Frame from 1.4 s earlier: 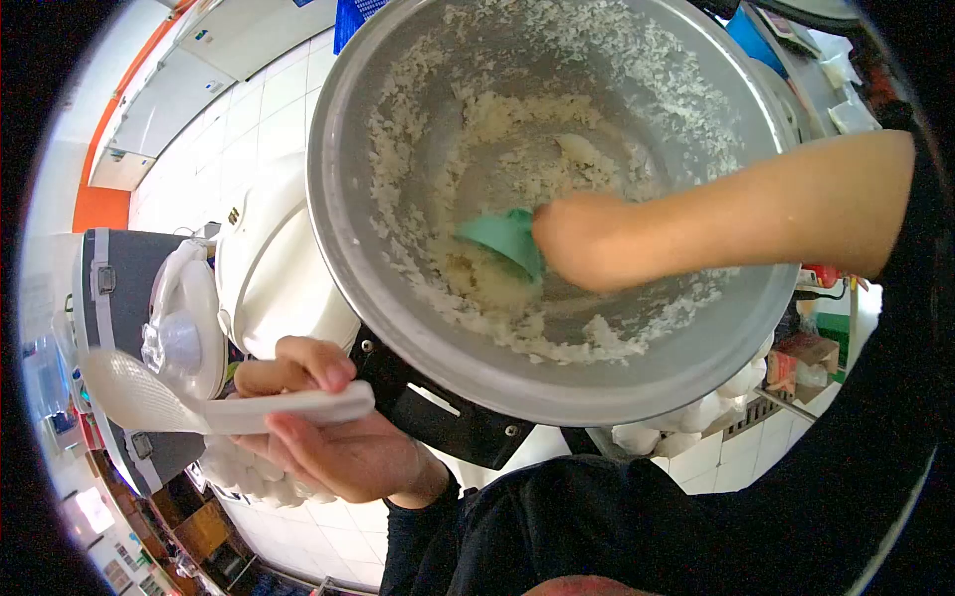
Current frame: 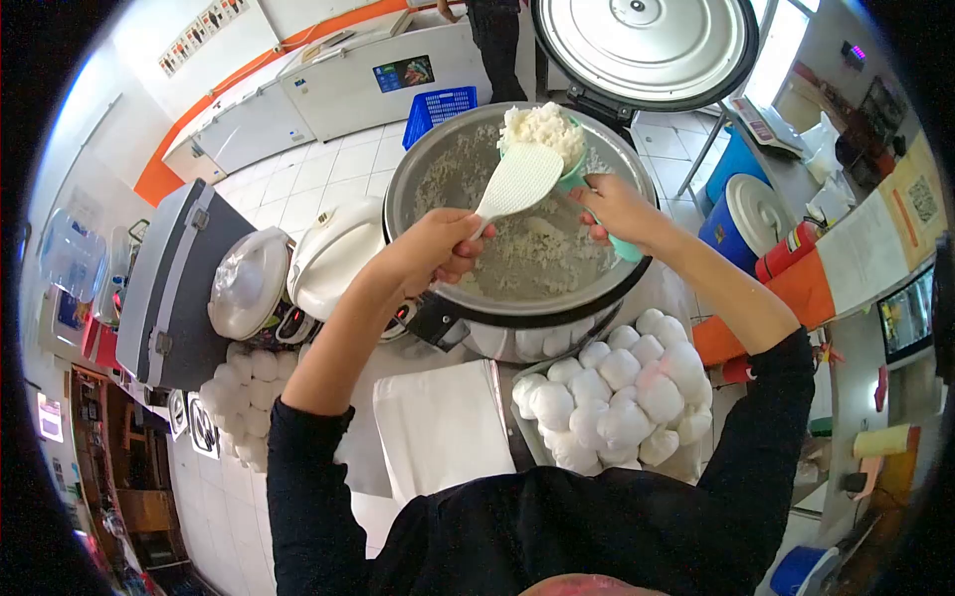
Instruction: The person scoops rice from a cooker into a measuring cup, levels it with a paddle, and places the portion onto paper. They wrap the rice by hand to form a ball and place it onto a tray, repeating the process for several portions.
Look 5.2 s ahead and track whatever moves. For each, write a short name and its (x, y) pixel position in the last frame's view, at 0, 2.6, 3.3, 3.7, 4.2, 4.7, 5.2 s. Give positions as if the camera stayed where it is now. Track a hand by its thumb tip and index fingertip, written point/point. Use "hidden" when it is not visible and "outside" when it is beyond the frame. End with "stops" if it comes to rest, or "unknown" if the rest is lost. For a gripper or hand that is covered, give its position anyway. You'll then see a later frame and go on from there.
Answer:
teal measuring scoop: (549, 152) (545, 306) hidden hidden hidden hidden hidden
round portion of rice: (540, 131) (426, 468) stops
left hand: (481, 208)/(488, 234) (445, 449)/(431, 440) (439, 512)/(438, 503) (440, 510)/(440, 502) (435, 493)/(436, 488) (437, 502)/(435, 497) (422, 503)/(426, 494)
right hand: (571, 191)/(568, 200) (547, 312)/(566, 291) (467, 503)/(466, 499) (468, 509)/(466, 499) (464, 496)/(466, 490) (463, 498)/(465, 492) (466, 490)/(459, 481)

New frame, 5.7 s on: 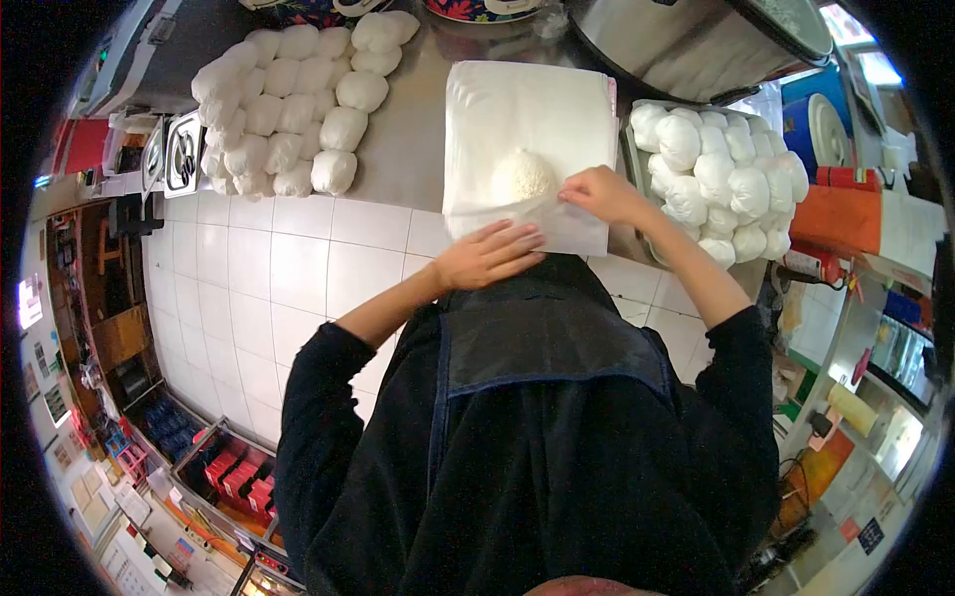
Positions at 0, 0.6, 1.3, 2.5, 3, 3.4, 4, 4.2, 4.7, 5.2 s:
white wrapping paper sheet: (528, 156) (532, 151) (516, 195) (519, 177) (514, 184) (512, 176) (529, 152) (520, 145) (519, 155) (351, 72)
round portion of rice: (524, 179) (529, 156) hidden hidden hidden hidden hidden hidden hidden hidden
left hand: (513, 249)/(535, 228) (542, 210)/(560, 177) (518, 168)/(511, 149) (495, 167)/(509, 135) (495, 189)/(495, 185) (490, 172)/(474, 166) (518, 163)/(512, 160) (515, 154)/(500, 132) (517, 142)/(517, 130) (325, 129)/(299, 119)
right hand: (566, 195)/(572, 198) (549, 113)/(552, 95) (523, 164)/(530, 160) (551, 162)/(552, 146) (549, 187)/(540, 174) (541, 179)/(544, 175) (530, 163)/(530, 158) (537, 149)/(533, 137) (521, 161)/(531, 128) (357, 61)/(362, 65)

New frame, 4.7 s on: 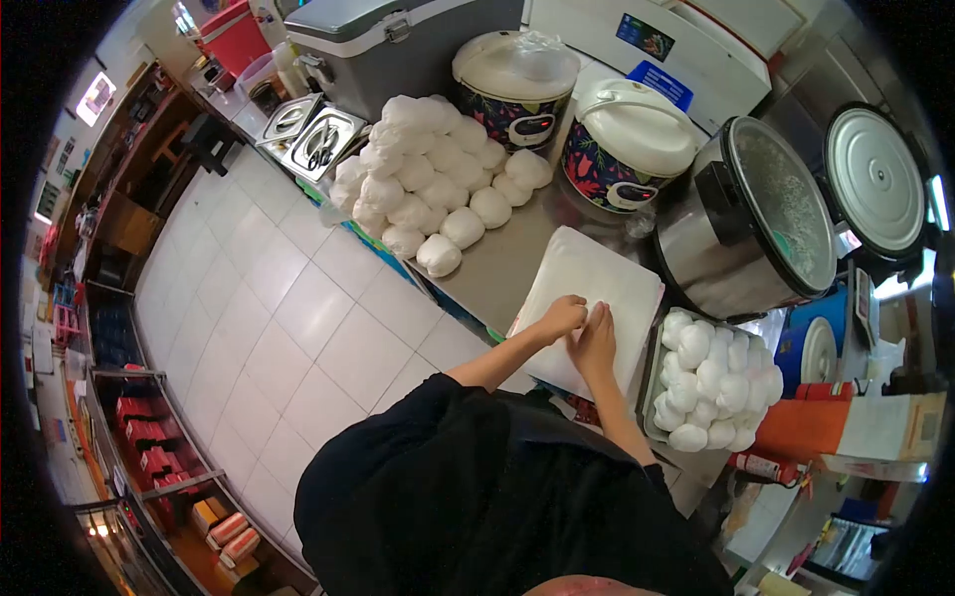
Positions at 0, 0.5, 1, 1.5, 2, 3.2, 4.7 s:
teal measuring scoop: hidden (777, 247) (777, 247) (777, 247) (753, 282) (754, 281) (715, 264)
white rice paddle: hidden hidden hidden (755, 244) (755, 244) (787, 124) (748, 115)
white wrapping paper sheet: (582, 319) (495, 193) (516, 174) (504, 174) stops
left hand: (586, 309)/(586, 299) (470, 224)/(455, 202) (500, 198)/(498, 177) (642, 119)/(652, 100) (743, 240)/(736, 223) (761, 121)/(753, 122) (738, 144)/(716, 126)
right hand: (582, 324)/(600, 302) (507, 185)/(505, 189) (521, 167)/(531, 154) (792, 200)/(788, 196) (772, 247)/(763, 238) (763, 249)/(761, 246) (753, 259)/(749, 256)

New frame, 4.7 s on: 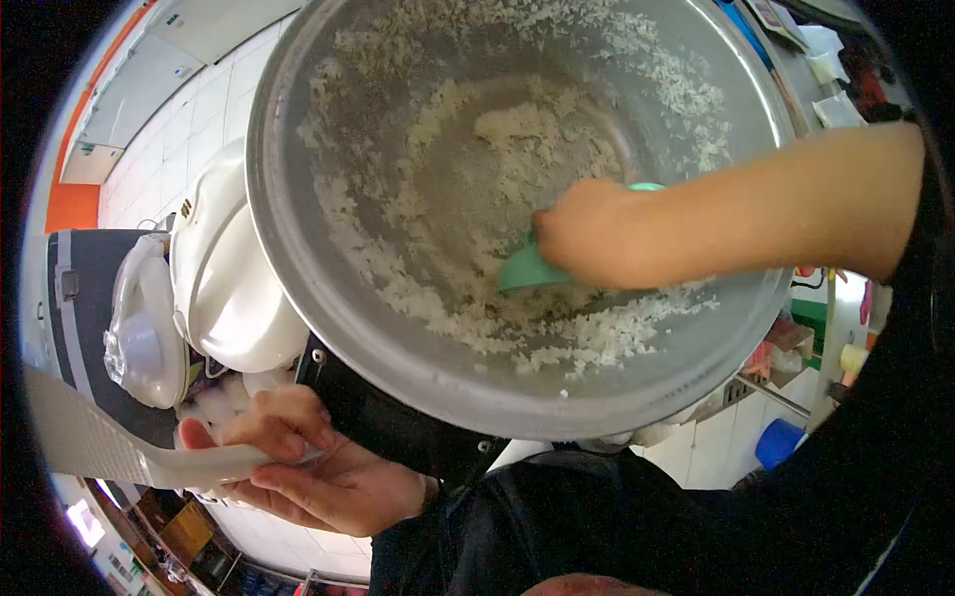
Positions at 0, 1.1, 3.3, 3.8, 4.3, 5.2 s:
teal measuring scoop: (534, 268) (630, 323) hidden (442, 498) hidden hidden
white rice paddle: (134, 454) (85, 471) hidden outside hidden hidden
round portion of rice: hidden (575, 280) hidden hidden (452, 424) (452, 424)
left hand: (236, 475)/(194, 405) (224, 495)/(193, 391) unknown
right hand: (591, 248)/(581, 233) (690, 264)/(652, 234) unknown

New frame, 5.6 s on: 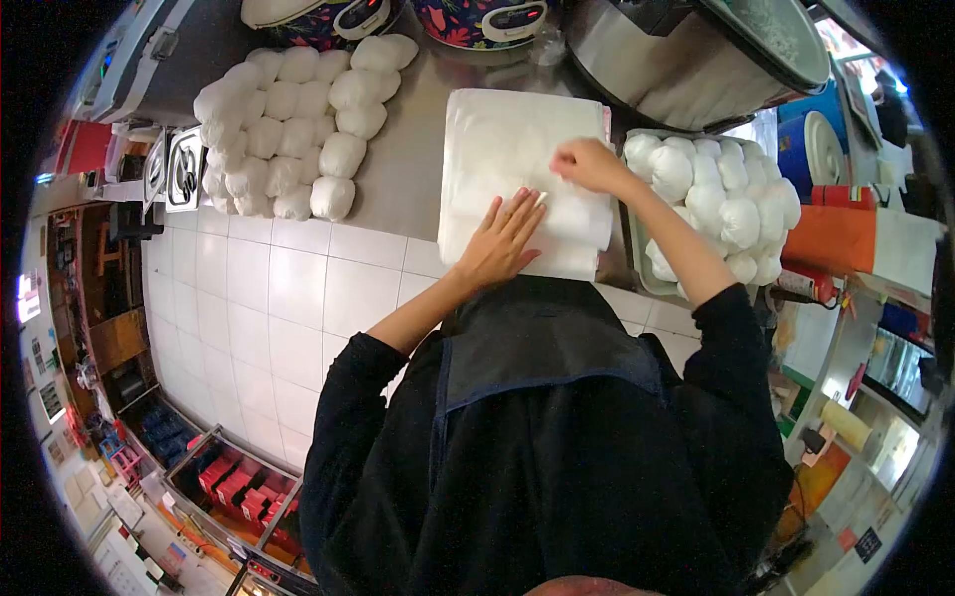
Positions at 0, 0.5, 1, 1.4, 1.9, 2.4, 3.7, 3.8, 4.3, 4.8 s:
white wrapping paper sheet: (528, 186) (530, 191) (518, 214) (525, 198) (521, 201) (516, 194) (522, 179) (525, 176) (340, 122) (333, 126)
left hand: (534, 248)/(543, 205) (522, 228)/(535, 194) (494, 217)/(514, 196) (488, 195)/(492, 176) (495, 203)/(503, 185) (496, 214)/(499, 200) (501, 185)/(487, 158) (492, 176)/(482, 149) (319, 249)/(299, 240) (361, 121)/(334, 96)
right hand: (556, 169)/(558, 161) (545, 152)/(547, 139) (545, 236)/(538, 219) (554, 210)/(559, 199) (557, 207)/(555, 195) (543, 216)/(551, 188) (507, 198)/(513, 178) (511, 181)/(524, 157) (337, 113)/(343, 119) outside

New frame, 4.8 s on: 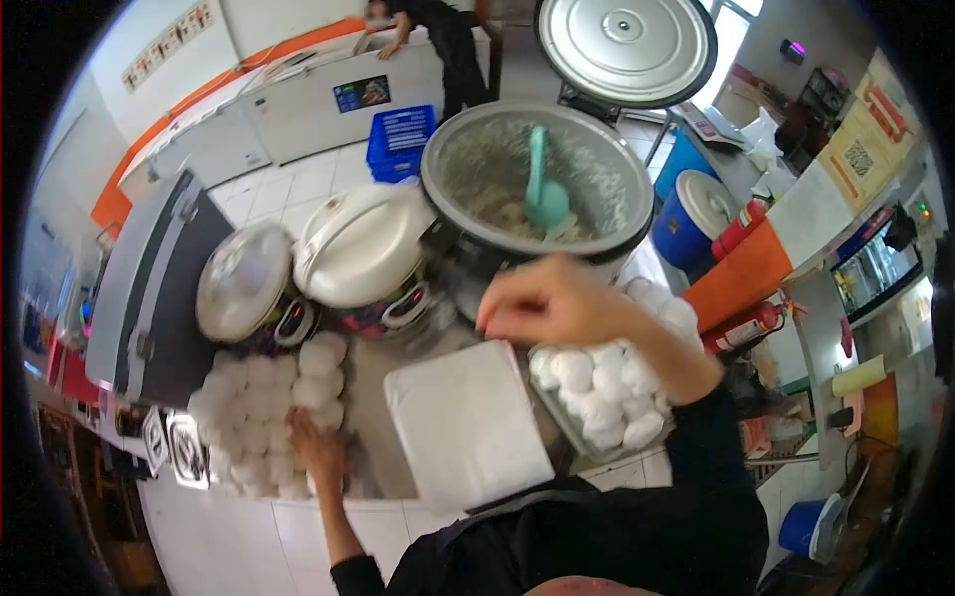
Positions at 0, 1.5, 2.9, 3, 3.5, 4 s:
teal measuring scoop: (545, 200) (519, 185) (469, 255) (471, 256) (484, 268) (512, 183)
white rice paddle: hidden (386, 73) (358, 253) (358, 254) (368, 264) (347, 285)
left hand: (326, 423)/(299, 406) (381, 118)/(376, 127) (426, 245)/(390, 237) (426, 246)/(391, 238) (415, 258)/(380, 254) (411, 278)/(376, 272)
right hand: (488, 322)/(484, 320) (551, 179)/(545, 175) (508, 247)/(507, 245) (519, 242)/(520, 240) (529, 258)/(525, 257) (539, 169)/(538, 168)

